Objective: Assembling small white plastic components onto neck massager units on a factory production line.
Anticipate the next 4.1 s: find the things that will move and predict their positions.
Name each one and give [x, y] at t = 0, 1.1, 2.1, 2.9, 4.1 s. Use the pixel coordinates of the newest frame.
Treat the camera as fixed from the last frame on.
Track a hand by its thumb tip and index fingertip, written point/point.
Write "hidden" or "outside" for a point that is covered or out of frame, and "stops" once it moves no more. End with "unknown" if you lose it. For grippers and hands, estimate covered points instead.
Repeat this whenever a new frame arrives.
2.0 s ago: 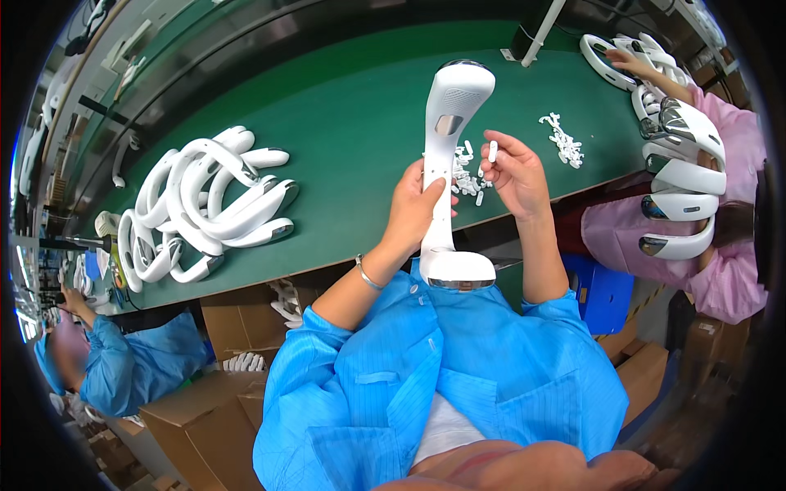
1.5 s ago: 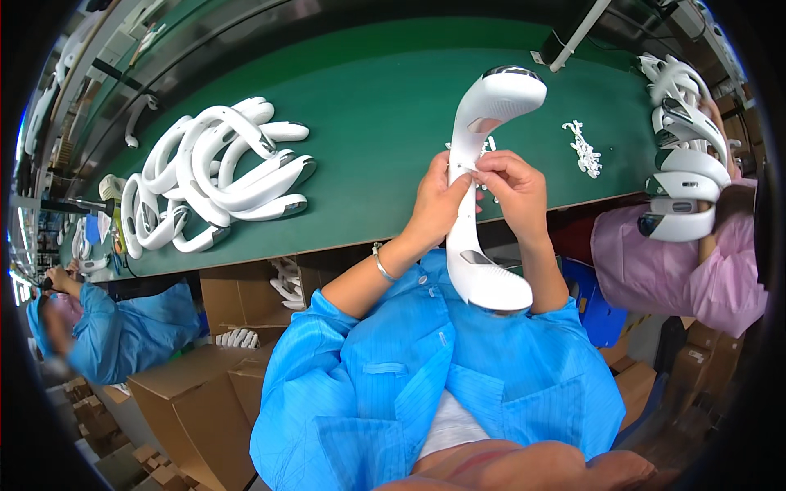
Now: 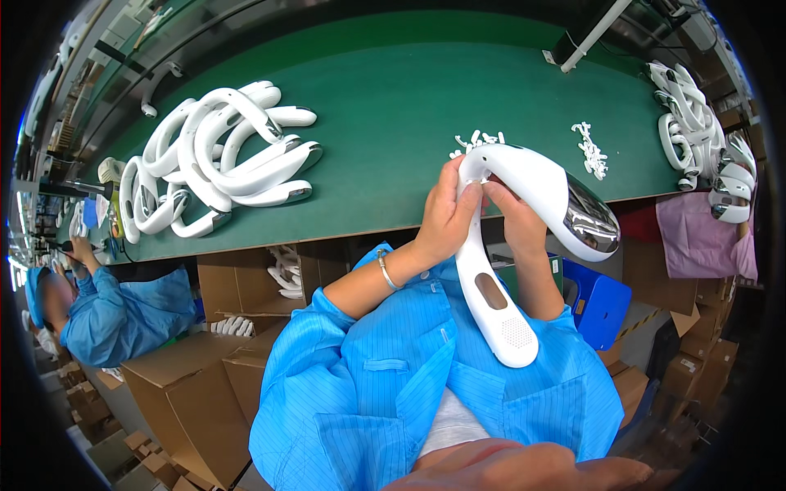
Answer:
white neck massager: [476, 169] [479, 161] [466, 184] [458, 154] [459, 143]
left hand: [475, 186]/[474, 161] [471, 181]/[472, 163] [445, 159]/[460, 165] [458, 172]/[449, 144] [471, 196]/[466, 162]
right hand: [491, 188]/[493, 172] [483, 181]/[485, 165] [490, 160]/[476, 146] [507, 147]/[503, 145] [483, 177]/[476, 163]

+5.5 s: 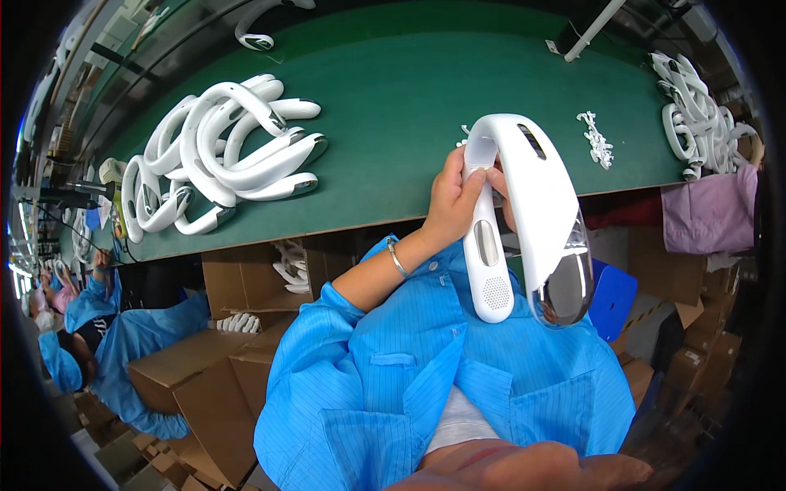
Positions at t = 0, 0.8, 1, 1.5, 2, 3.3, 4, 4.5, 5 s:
white neck massager: [494, 137] [595, 101] [662, 111] [665, 122] stops
white neck massager: [247, 17] [247, 17] [247, 17] outside outside [495, 103] [494, 137] [506, 116] [513, 136]
left hand: [480, 172]/[480, 147] [570, 108]/[552, 70] [474, 50]/[460, 37] [281, 13]/[265, 11] outside/[369, 1] [489, 133]/[487, 113] [492, 157]/[488, 124] [485, 156]/[484, 120] [489, 171]/[487, 135]
right hand: [489, 170]/[487, 148] [619, 152]/[606, 141] [652, 135]/[644, 139] [633, 131]/[636, 123] [590, 121]/[587, 115] [522, 116]/[520, 106] [498, 151]/[492, 146] [505, 162]/[503, 152] [496, 169]/[490, 142]

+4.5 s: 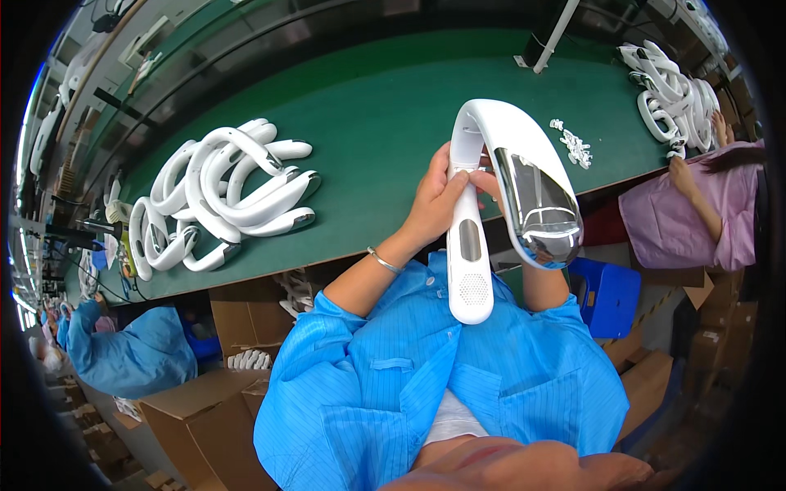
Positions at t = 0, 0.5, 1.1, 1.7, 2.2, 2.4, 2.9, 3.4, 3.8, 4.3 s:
white neck massager: [476, 133] [480, 149] [446, 149] [431, 151] [453, 147] [458, 146] [458, 155] [463, 148] [468, 148] [476, 151]
small white plastic insert: hidden hidden hidden hidden [488, 146] [475, 147] [461, 152] hidden hidden hidden
left hand: [466, 173]/[462, 140] [472, 186]/[467, 154] [447, 159]/[453, 145] [435, 150]/[440, 148] [458, 153]/[456, 145] [461, 153]/[463, 148] [464, 159]/[467, 149] [468, 162]/[470, 146] [468, 161]/[474, 147] [474, 163]/[479, 148]
right hand: [485, 176]/[484, 168] [479, 184]/[472, 161] [516, 159]/[512, 150] [493, 154]/[492, 149] [492, 146]/[484, 140] [483, 149]/[479, 141] [472, 161]/[471, 153] [479, 168]/[477, 158] [483, 171]/[480, 162] [493, 172]/[486, 166]

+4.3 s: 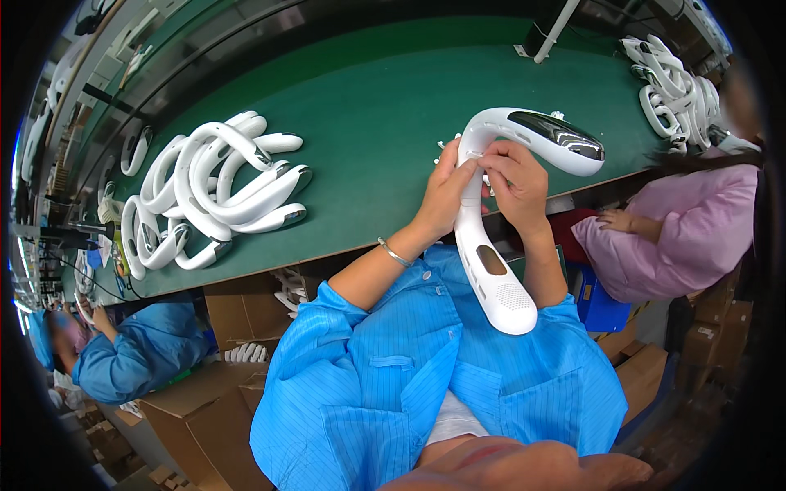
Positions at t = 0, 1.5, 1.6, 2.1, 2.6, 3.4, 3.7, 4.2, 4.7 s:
white neck massager: [473, 147] [509, 133] [534, 123] [644, 109] [638, 101] stops
white neck massager: [190, 145] [190, 145] [190, 145] [190, 145] [190, 145] [189, 167] [196, 154] [256, 127] [233, 111]
stack of white neck massagers: [241, 185] [241, 185] [241, 185] [241, 185] [241, 185] [247, 184] [254, 178] [320, 151] [312, 144]
left hand: [471, 158]/[476, 140] [493, 109]/[496, 114] [517, 96]/[516, 96] [437, 137]/[435, 120] [389, 173]/[386, 160] [202, 201]/[183, 210] [220, 188]/[194, 194] [292, 172]/[250, 168] [233, 131]/[225, 122]
right hand: [491, 167]/[483, 160] [512, 176]/[480, 168] [535, 163]/[502, 153] [627, 113]/[625, 118] [586, 165]/[594, 155] [264, 143]/[268, 103] [272, 157]/[271, 133] [355, 135]/[351, 117] [483, 109]/[474, 96]

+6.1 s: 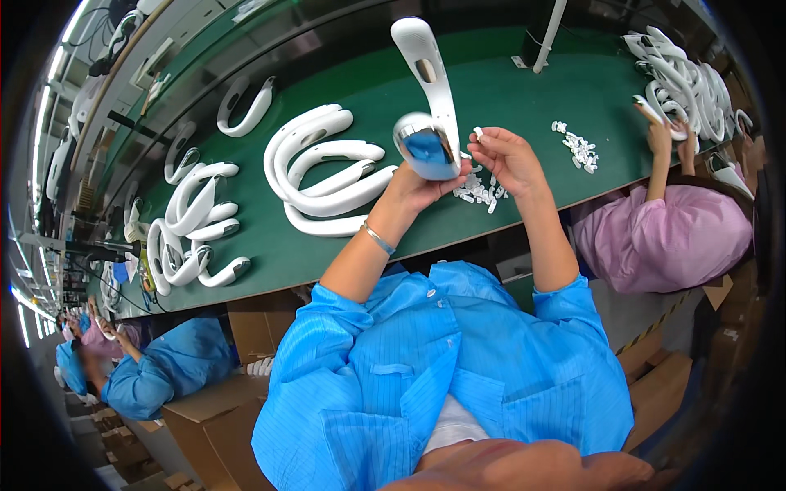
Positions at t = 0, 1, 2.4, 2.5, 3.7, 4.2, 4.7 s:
white neck massager: [442, 117] [440, 114] [499, 104] [502, 99] [631, 101] [634, 107] hidden
white neck massager: [228, 125] [228, 125] [228, 125] [228, 125] [325, 73] [368, 72] [405, 96]
small white plastic insert: [478, 131] [483, 171] hidden hidden hidden hidden hidden
left hand: [439, 144]/[455, 150] [456, 169]/[453, 147] [490, 148]/[494, 146] [491, 143]/[494, 142] [338, 86]/[336, 75] [376, 53]/[369, 45] [420, 89]/[412, 87]
right hand: [485, 136]/[480, 131] [485, 175]/[474, 164] [501, 147]/[491, 139] [503, 141]/[492, 134] [614, 110]/[626, 119] [476, 158]/[466, 155] [497, 138]/[488, 128]

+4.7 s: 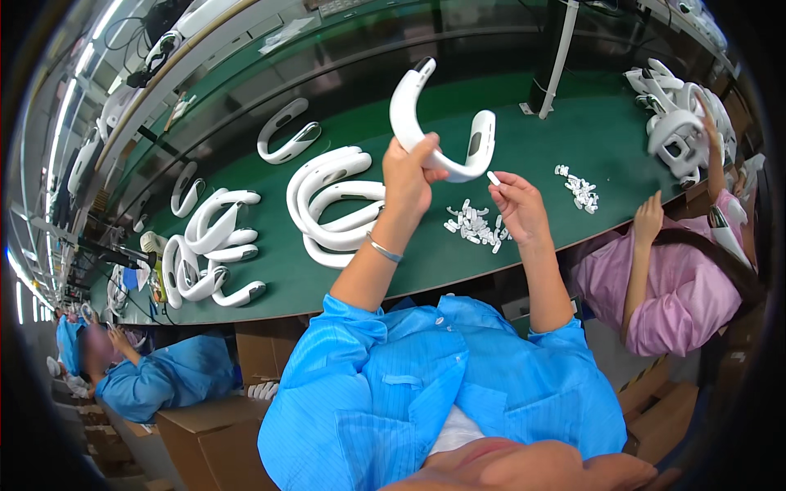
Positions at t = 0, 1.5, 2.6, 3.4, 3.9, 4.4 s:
white neck massager: [420, 145] [470, 195] [468, 195] [446, 183] [480, 191] [504, 153]
small white plastic insert: [494, 178] [483, 230] hidden hidden hidden hidden
left hand: [433, 138]/[426, 135] [480, 215]/[484, 196] [478, 225]/[485, 206] [486, 236]/[494, 217] [480, 225]/[491, 218] [486, 181]/[493, 178]
right hand: [502, 184]/[495, 174] [492, 230]/[487, 223] [486, 224]/[482, 213] [424, 93]/[414, 87] [498, 235]/[491, 233] [505, 235]/[479, 241]

